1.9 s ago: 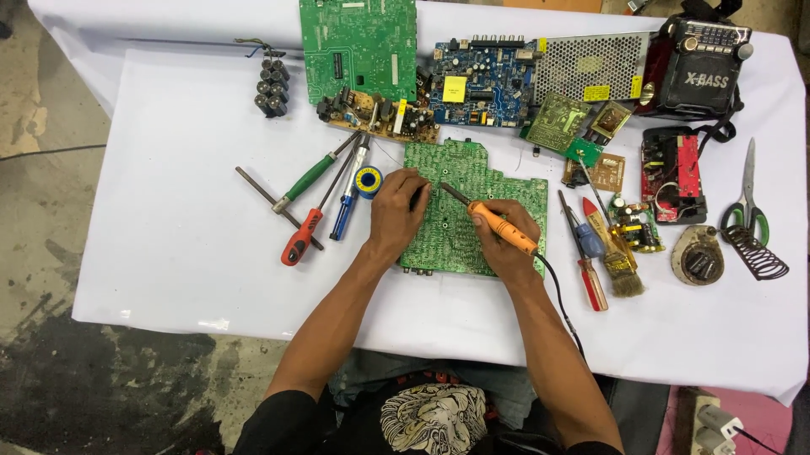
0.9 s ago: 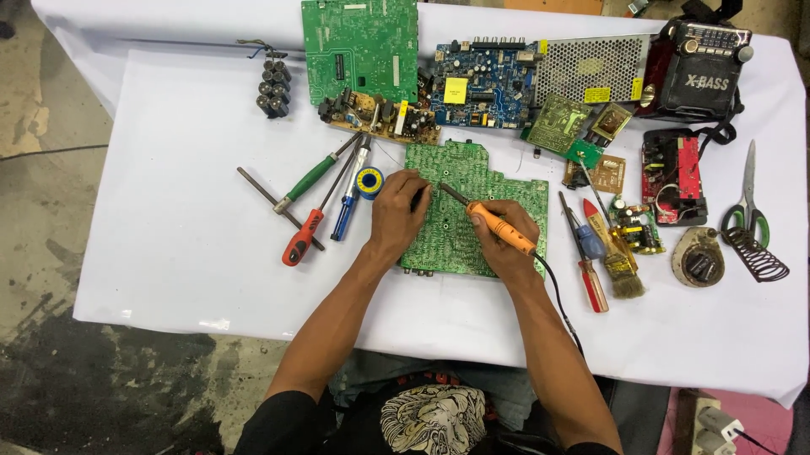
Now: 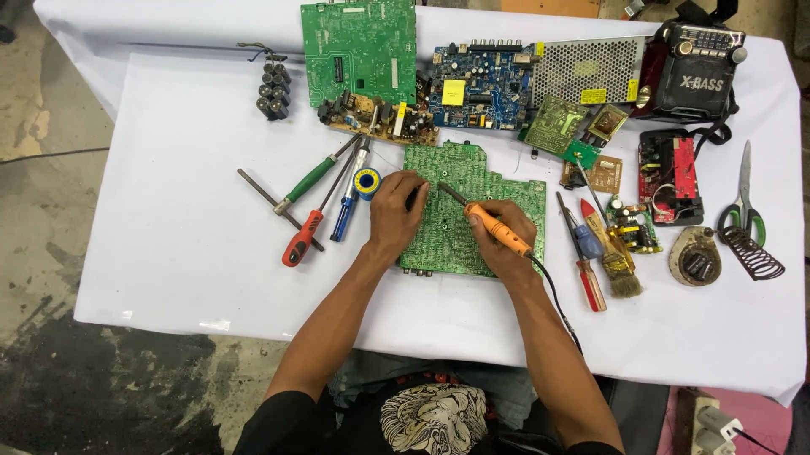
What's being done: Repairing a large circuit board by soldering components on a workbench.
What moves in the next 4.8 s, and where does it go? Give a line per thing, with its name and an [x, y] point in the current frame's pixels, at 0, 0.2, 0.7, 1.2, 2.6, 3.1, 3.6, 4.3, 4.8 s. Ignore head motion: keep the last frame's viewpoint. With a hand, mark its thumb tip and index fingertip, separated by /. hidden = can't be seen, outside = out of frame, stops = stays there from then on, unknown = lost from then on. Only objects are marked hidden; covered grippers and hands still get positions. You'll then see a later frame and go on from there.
orange soldering iron: [490, 224] [526, 206] [479, 201] [476, 202] [499, 208] stops
thin solder wire: [399, 172] [400, 173] [435, 186] [441, 190] [427, 175] stops
right hand: [472, 212]/[480, 205] [516, 196]/[517, 181] [445, 197]/[452, 179] [448, 193]/[454, 183] [485, 197]/[489, 182] [485, 199]/[487, 188] [487, 204]/[492, 196] stops

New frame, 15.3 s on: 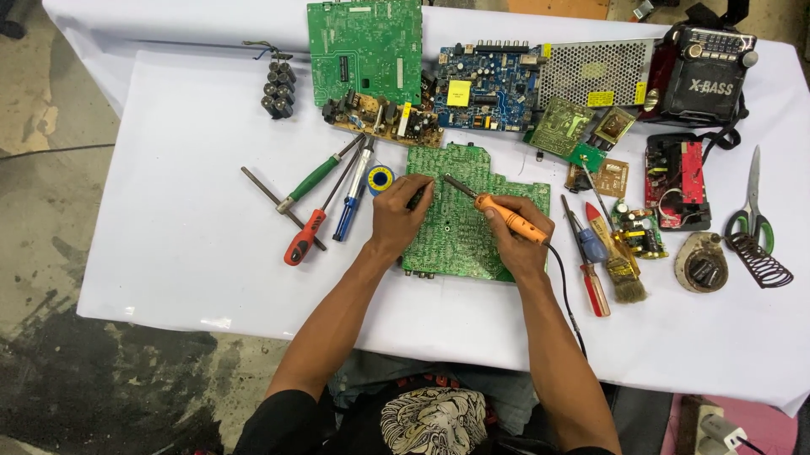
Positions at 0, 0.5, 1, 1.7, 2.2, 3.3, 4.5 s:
orange soldering iron: [502, 214] [500, 215] [499, 215] [504, 212] [506, 212] [505, 212] [690, 124]
thin solder wire: [433, 179] [432, 179] [432, 179] [432, 179] [433, 179] [431, 179] [447, 192]
left hand: [431, 184]/[433, 179] [431, 183]/[433, 178] [431, 182]/[432, 178] [431, 183]/[433, 178] [431, 183]/[433, 179] [430, 183]/[432, 179] [445, 196]/[448, 190]
right hand: [486, 205]/[492, 197] [485, 206]/[488, 198] [486, 205]/[490, 199] [489, 204]/[493, 195] [491, 202]/[495, 195] [489, 204]/[494, 196] [667, 106]/[694, 80]

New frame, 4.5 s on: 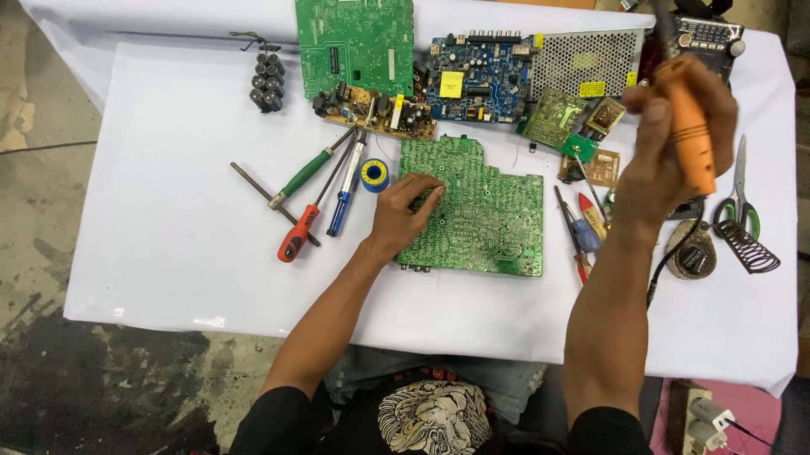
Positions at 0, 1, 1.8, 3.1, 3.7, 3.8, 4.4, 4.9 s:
orange soldering iron: [685, 114] [540, 148] [531, 170] [533, 172] stops
thin solder wire: [442, 186] [438, 159] [440, 166] stops
left hand: [440, 190]/[442, 183] [437, 160]/[440, 155] [438, 168]/[440, 164] stops
right hand: [662, 97]/[689, 70] [571, 138]/[526, 128] [544, 155]/[520, 162] [540, 159]/[522, 163] [540, 162]/[522, 167] stops

